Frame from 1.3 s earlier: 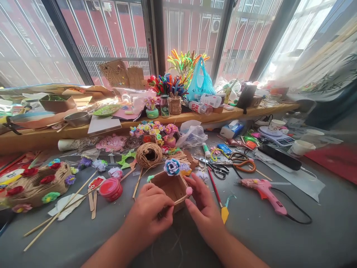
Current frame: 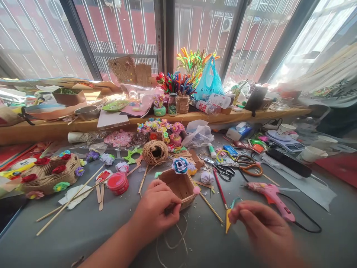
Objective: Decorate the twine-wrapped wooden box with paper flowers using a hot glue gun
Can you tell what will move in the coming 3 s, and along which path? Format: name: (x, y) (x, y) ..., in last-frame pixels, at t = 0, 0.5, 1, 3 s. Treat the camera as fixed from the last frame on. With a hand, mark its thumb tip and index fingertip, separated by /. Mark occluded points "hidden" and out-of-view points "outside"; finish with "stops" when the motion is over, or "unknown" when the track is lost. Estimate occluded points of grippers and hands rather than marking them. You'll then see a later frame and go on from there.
twine-wrapped wooden box with paper flowers: (177, 188) (174, 179) (174, 178) (172, 182)
left hand: (176, 201)/(181, 206) (170, 190)/(172, 195) (172, 192)/(176, 193) (129, 194)/(127, 197)
right hand: (242, 209)/(241, 208) (197, 199)/(195, 200) (198, 195)/(193, 197) (263, 194)/(263, 198)

